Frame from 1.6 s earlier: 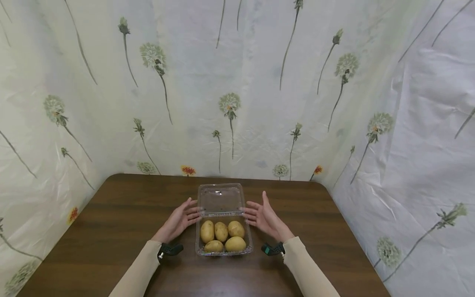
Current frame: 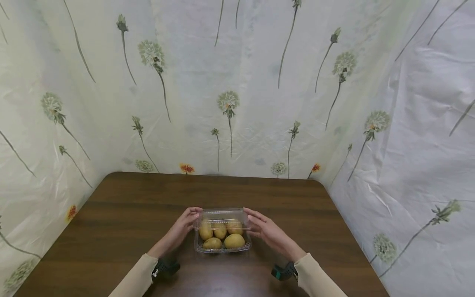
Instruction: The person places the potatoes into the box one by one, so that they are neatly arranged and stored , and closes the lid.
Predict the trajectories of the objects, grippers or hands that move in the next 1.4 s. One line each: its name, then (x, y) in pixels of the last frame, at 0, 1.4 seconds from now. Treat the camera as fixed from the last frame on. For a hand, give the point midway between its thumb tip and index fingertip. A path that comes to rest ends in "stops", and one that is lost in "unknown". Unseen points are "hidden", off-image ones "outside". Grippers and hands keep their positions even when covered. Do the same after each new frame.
left hand: (210, 209) (208, 234)
right hand: (255, 210) (256, 233)

